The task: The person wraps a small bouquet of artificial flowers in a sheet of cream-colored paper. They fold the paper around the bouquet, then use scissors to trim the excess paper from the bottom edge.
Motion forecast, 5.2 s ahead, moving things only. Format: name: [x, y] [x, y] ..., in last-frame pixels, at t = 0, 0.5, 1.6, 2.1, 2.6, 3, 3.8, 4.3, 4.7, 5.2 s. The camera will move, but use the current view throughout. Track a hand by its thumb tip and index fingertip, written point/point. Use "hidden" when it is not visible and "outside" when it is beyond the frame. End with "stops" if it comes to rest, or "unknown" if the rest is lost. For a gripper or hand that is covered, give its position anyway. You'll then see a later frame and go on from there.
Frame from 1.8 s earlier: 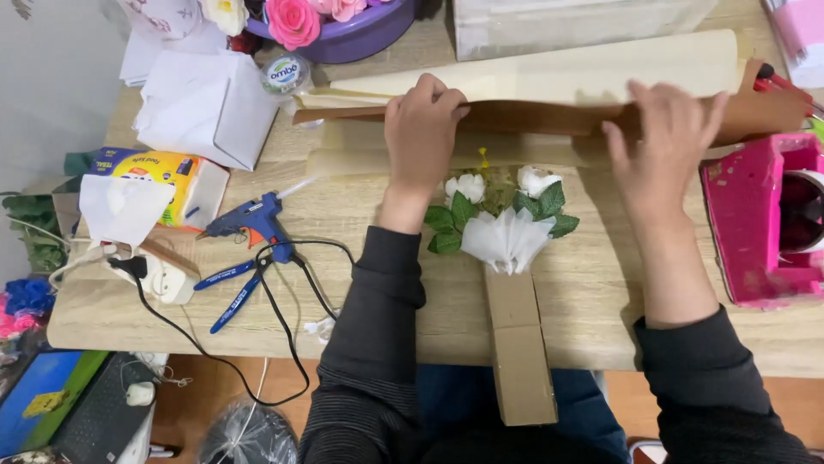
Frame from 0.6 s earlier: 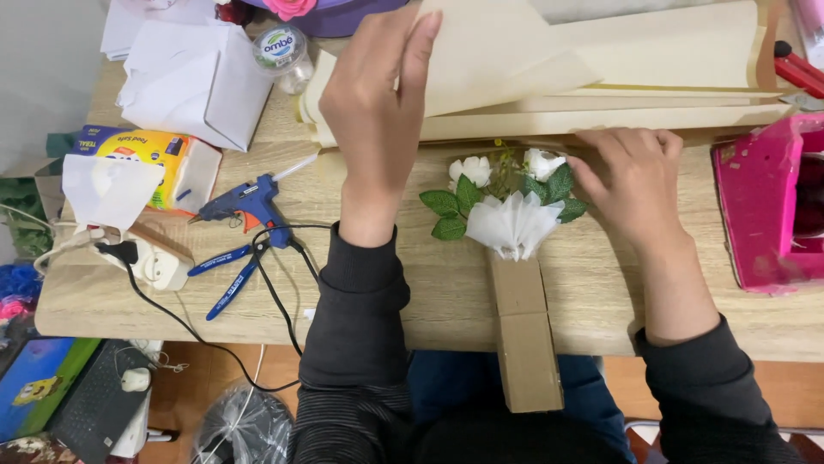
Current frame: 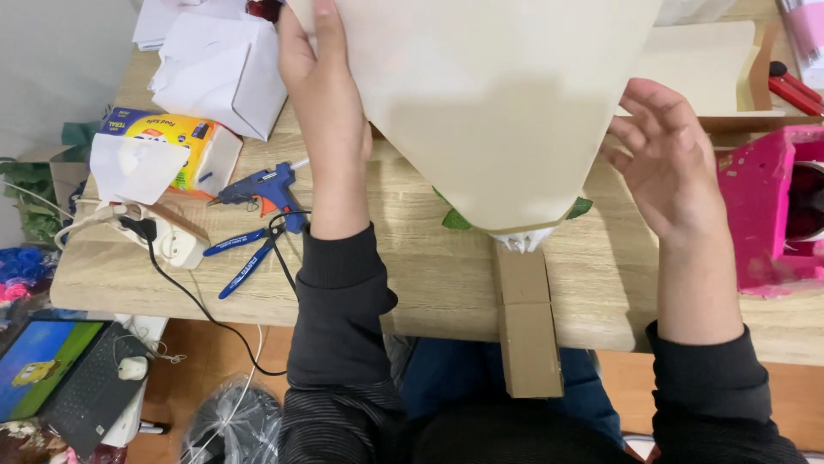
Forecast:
wide cream sheet with gold border: [496, 90] [523, 139] [487, 206] [510, 202] [510, 241] [522, 205] [470, 202] [523, 215] [533, 208] [526, 224]
left hand: [320, 1]/outside [375, 115]/[372, 146] [372, 182]/[342, 165] [441, 187]/[397, 151] [411, 195]/[398, 164] [372, 262]/[349, 222] [335, 264]/[313, 238] [387, 251]/[388, 229] [419, 239]/[401, 203] [403, 243]/[383, 205]
right hand: [681, 135]/[634, 88] [643, 177]/[649, 160] [644, 232]/[641, 217] [615, 216]/[614, 214] [599, 206]/[629, 156] [669, 217]/[757, 142] [599, 250]/[639, 198] [647, 237]/[679, 198] [645, 242]/[665, 206] [643, 240]/[665, 194]

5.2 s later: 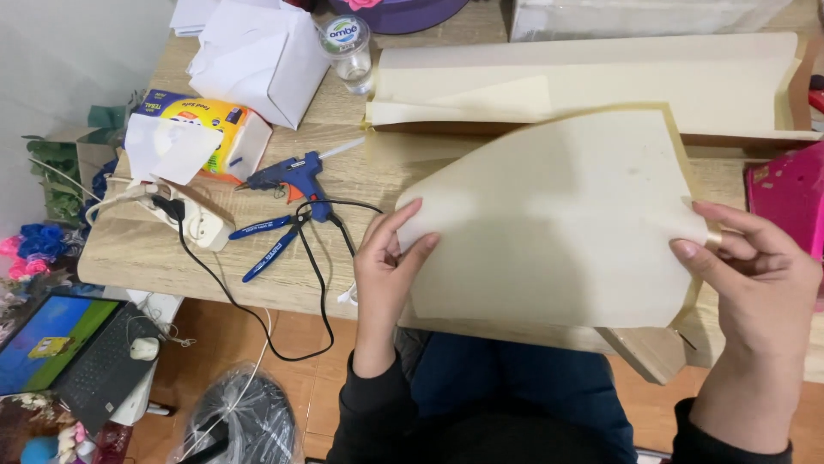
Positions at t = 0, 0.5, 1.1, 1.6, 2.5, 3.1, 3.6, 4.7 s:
wide cream sheet with gold border: [560, 226] [530, 258] [369, 453] [459, 361] [624, 215] [632, 110] [625, 102] hidden
left hand: [434, 238]/[415, 200] [415, 254]/[384, 205] [319, 377]/[248, 369] [385, 335]/[351, 315] [444, 185]/[424, 152] [406, 159]/[397, 145] [403, 170]/[351, 131] [451, 141]/[415, 104]
right hand: [679, 249]/[705, 203] [658, 278]/[676, 195] [504, 347]/[449, 265] [538, 311]/[508, 254] [751, 183]/[747, 168] [721, 152]/[730, 121] [657, 102]/[644, 85] unknown

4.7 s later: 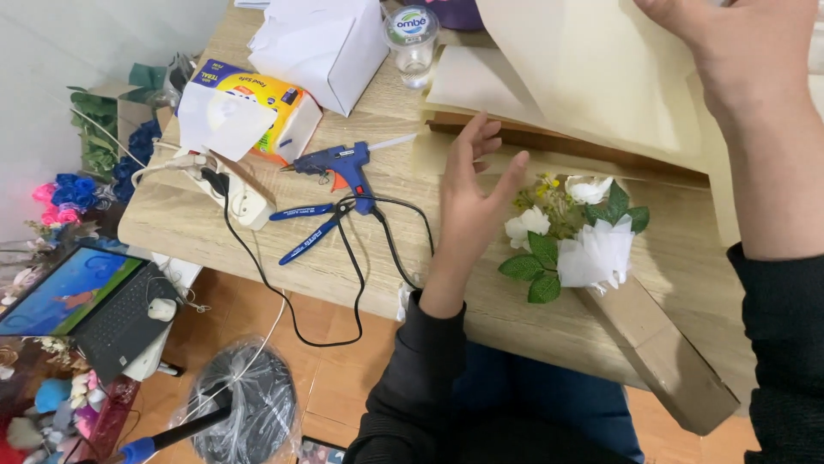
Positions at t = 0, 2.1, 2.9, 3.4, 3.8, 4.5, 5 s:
white flower bouquet with cardboard base: [608, 277] [608, 277] [608, 277] [608, 277] [608, 277] [637, 314] [652, 329]
long cream paper sheet: hidden [405, 140] [511, 100] [614, 134] [632, 158] stops
narrow cream sheet with gold edge: hidden hidden hidden [810, 163] outside [483, 292] [537, 279]
left hand: [522, 158]/[483, 112] [385, 191]/[374, 168] [478, 32]/outside [646, 36]/[614, 2] outside/[747, 181] [454, 289]/[448, 256] [517, 272]/[504, 230]

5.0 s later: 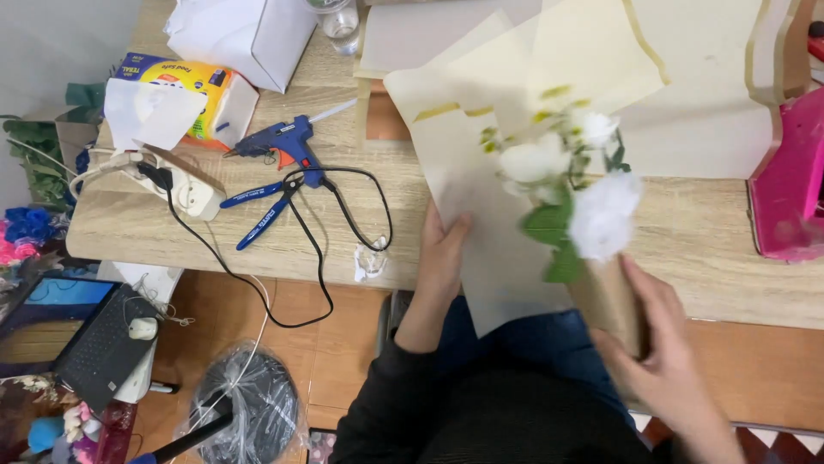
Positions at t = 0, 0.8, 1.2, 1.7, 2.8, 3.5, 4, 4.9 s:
white flower bouquet with cardboard base: [599, 245] [566, 243] [598, 242] [630, 221] [587, 234] [554, 234] [555, 225] [608, 204]
narrow cream sheet with gold edge: [489, 219] [472, 161] [493, 145] [513, 158] [490, 190] [492, 154] [486, 150] [532, 97]
left hand: [468, 215]/[452, 177] [468, 173]/[468, 145] [468, 145]/[476, 123] [442, 119]/[441, 98] [423, 132]/[417, 137] [437, 116]/[438, 114] [434, 107]/[435, 109] [411, 118]/[479, 88]
right hand: [601, 337]/[628, 259] [557, 303]/[580, 241] [617, 308]/[596, 236] [639, 276]/[620, 234] [575, 296]/[599, 236] [554, 296]/[572, 245] [559, 280]/[580, 227] [602, 267]/[621, 195]

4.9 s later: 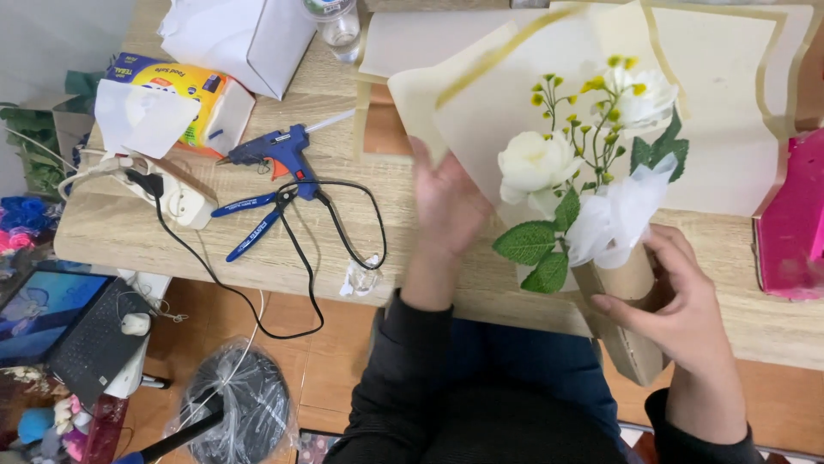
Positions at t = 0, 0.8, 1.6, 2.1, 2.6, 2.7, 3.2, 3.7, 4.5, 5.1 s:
white flower bouquet with cardboard base: [608, 238] [611, 251] [560, 270] [539, 277] [546, 281] [546, 283] [548, 271] [536, 267] [534, 263] [534, 259]
narrow cream sheet with gold edge: [534, 122] [533, 178] [516, 172] [550, 150] [583, 154] [585, 155] [589, 135] [577, 129] [571, 128] [567, 127]
left hand: [408, 137]/[479, 110] [536, 275]/[530, 239] [524, 269]/[496, 235] [532, 320]/[519, 264] [535, 318]/[523, 252] [534, 316]/[516, 244] [533, 299]/[505, 239] [530, 302]/[502, 249] [524, 292]/[505, 249] [527, 292]/[500, 247]
right hand: [599, 300]/[622, 227] [579, 291]/[624, 257] [529, 315]/[578, 276] [563, 315]/[624, 290] [549, 314]/[573, 277] [548, 313]/[573, 279] [550, 300]/[576, 271] [546, 297]/[569, 270] [541, 296]/[566, 257] [540, 293]/[573, 251]

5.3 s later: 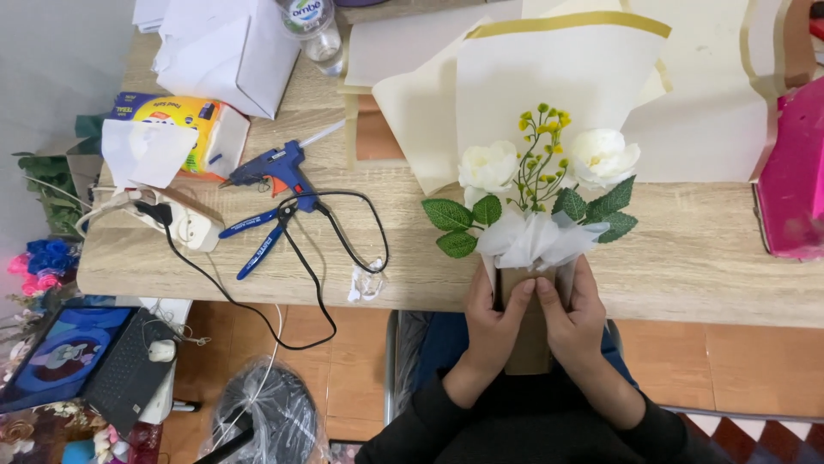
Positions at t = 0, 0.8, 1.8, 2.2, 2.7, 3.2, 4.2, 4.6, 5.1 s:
white flower bouquet with cardboard base: [532, 247] [533, 246] [530, 244] [533, 243] [534, 244] [532, 242] [523, 232] stops
narrow cream sheet with gold edge: [547, 110] [545, 115] [547, 113] [550, 116] [549, 119] [548, 116] [531, 99] [547, 94] [537, 95]
left hand: [528, 281]/[498, 240] [529, 280]/[511, 254] [528, 281]/[496, 247] [528, 281]/[497, 248] [529, 283]/[500, 251] [528, 281]/[498, 250] [515, 268]/[480, 231] [524, 269]/[480, 226] [527, 263]/[486, 221]
right hand: [545, 284]/[575, 240] [543, 281]/[574, 240] [544, 279]/[575, 241] [545, 280]/[572, 243] [546, 279]/[574, 246] [545, 278]/[573, 243] [553, 271]/[570, 231] [580, 244]/[583, 237] [564, 245]/[577, 237]

